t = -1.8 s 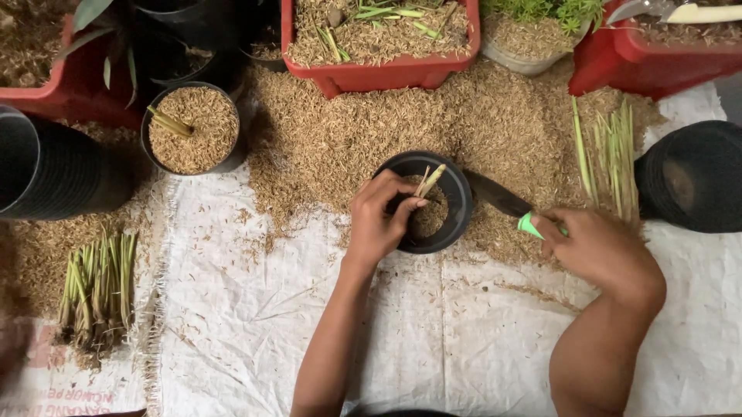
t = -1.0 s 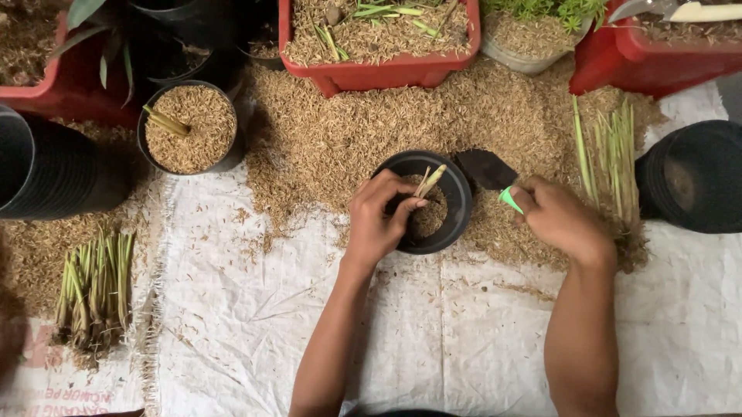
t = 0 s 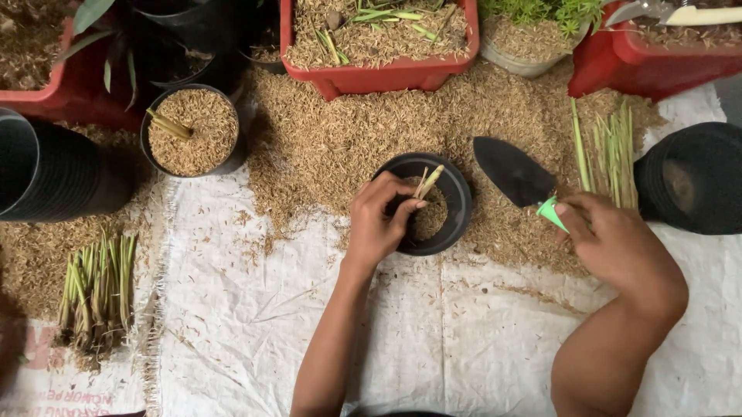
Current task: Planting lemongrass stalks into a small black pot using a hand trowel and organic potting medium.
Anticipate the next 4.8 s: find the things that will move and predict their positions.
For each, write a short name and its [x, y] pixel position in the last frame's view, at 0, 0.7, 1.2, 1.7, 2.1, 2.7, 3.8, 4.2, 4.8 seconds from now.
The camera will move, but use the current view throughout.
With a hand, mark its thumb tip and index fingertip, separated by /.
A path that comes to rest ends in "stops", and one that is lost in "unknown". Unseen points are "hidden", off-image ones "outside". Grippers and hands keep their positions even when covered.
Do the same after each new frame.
hand trowel with green handle: [531, 191] [515, 197] [510, 184] [509, 201] [525, 200] [508, 192] [515, 177] [510, 154] [483, 180]
right hand: [566, 212]/[559, 216] [537, 203]/[542, 214] [529, 196]/[535, 196] [537, 228]/[542, 207] [549, 231]/[563, 212] [524, 214]/[522, 211] [544, 209]/[547, 172] [517, 181]/[513, 168] [477, 171]/[480, 168]

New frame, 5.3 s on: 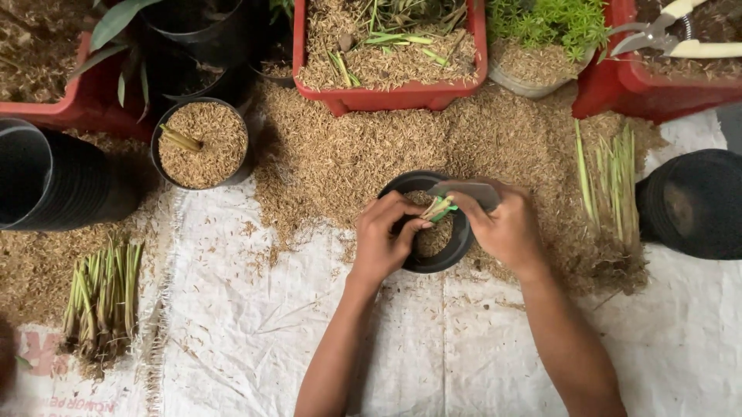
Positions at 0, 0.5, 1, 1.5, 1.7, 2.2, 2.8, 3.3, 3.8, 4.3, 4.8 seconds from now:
hand trowel with green handle: [460, 197] [464, 183] [479, 212] [474, 239] [477, 234] [484, 204] [468, 192] [483, 237] [496, 225] [455, 174] [436, 175]
right hand: [448, 191]/[448, 190] [450, 170]/[452, 174] [472, 205]/[473, 209] [460, 232]/[454, 231] [475, 231]/[471, 230] [473, 198]/[470, 197] [467, 185]/[460, 182] [483, 234]/[473, 229] [496, 225]/[489, 222] [444, 161]/[445, 170] [428, 173]/[428, 176]

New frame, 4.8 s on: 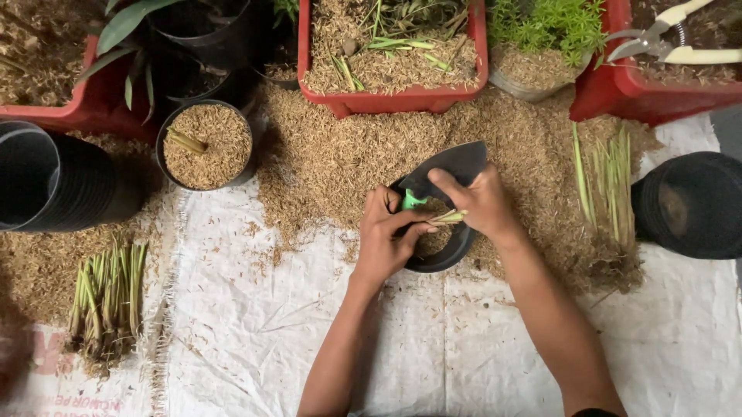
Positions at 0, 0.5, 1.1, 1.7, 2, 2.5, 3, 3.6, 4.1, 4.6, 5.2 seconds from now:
hand trowel with green handle: [438, 176] [447, 173] [492, 210] [458, 258] [480, 254] [530, 200] [518, 300] [523, 240] [498, 213] [502, 251] [525, 218]
right hand: [430, 174]/[430, 176] [440, 170]/[443, 173] [474, 205]/[481, 208] [436, 250]/[435, 238] [440, 253]/[445, 241] [535, 218]/[535, 200] [552, 323]/[544, 305] [534, 261]/[541, 238] [527, 245]/[538, 216] [525, 266]/[521, 261] [546, 245]/[554, 222]

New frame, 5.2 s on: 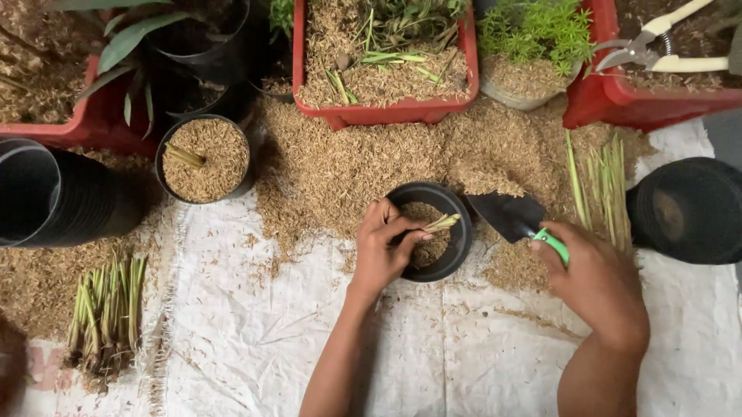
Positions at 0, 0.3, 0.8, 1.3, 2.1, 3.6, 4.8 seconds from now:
hand trowel with green handle: [521, 224] [497, 225] [502, 256] [516, 224] [511, 256] [513, 176] [452, 201]
left hand: [427, 231]/[425, 225] [428, 233]/[424, 226] [427, 233]/[425, 225] [426, 233]/[425, 225] [427, 232]/[425, 224] [426, 233]/[423, 225] [423, 227]/[411, 229]
right hand: [542, 249]/[548, 227] [530, 257]/[538, 227] [524, 270]/[523, 272] [537, 243]/[536, 227] [534, 272]/[529, 266] [497, 215]/[497, 199] [450, 202]/[447, 205]

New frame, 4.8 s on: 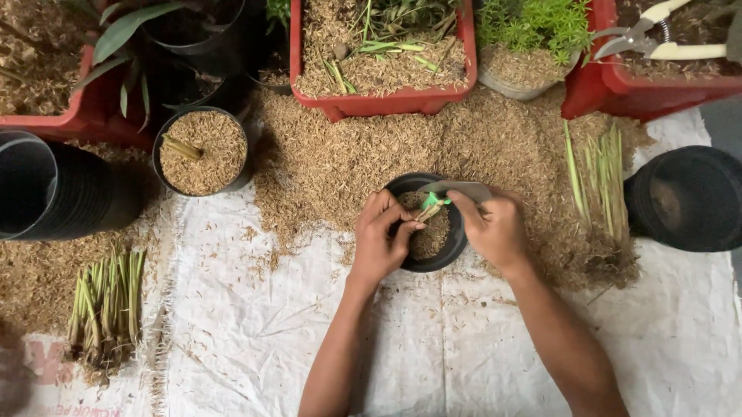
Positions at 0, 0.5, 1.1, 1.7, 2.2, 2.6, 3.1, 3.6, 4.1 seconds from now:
hand trowel with green handle: [452, 192] [477, 212] [477, 221] [457, 191] [482, 216] [471, 229] [539, 223] [529, 220] [505, 260]
left hand: [423, 220]/[410, 221] [423, 220]/[410, 223] [422, 219]/[409, 224] [422, 220]/[409, 223] [423, 220]/[410, 224] [423, 220]/[410, 223] [434, 226]/[417, 212] [400, 225]/[389, 194] [445, 281]/[375, 224]
right hand: [450, 193]/[447, 197] [478, 210]/[476, 217] [486, 222]/[474, 216] [454, 185]/[446, 184] [485, 217]/[482, 214] [438, 237]/[447, 217] [503, 227]/[498, 217] [532, 256]/[538, 239] [522, 285]/[521, 265]

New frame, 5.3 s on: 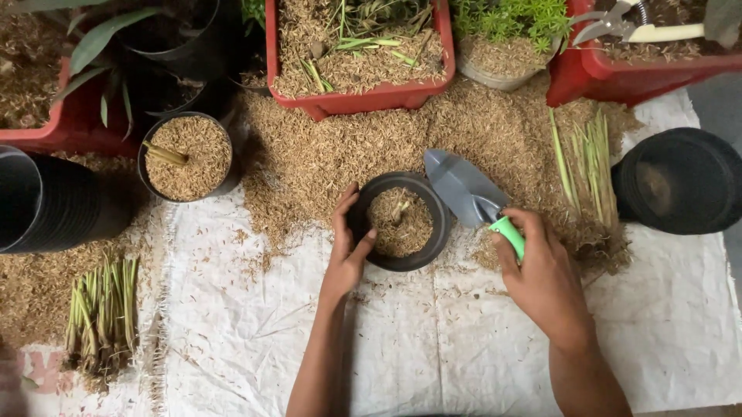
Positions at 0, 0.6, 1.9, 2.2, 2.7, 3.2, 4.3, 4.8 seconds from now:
hand trowel with green handle: [478, 203] [487, 247] [482, 178] [490, 157] [445, 177] [463, 193] [452, 196] [468, 209]
left hand: [376, 229]/[361, 190] [382, 217]/[377, 185] [414, 220]/[398, 188] [416, 217]/[409, 209] stops
right hand: [498, 239]/[511, 212] [507, 266]/[509, 258] [478, 203]/[491, 191] [459, 174]/[462, 154] [455, 171]/[450, 179] [478, 185]/[467, 190] [463, 189]/[448, 188] [483, 204]/[469, 205]

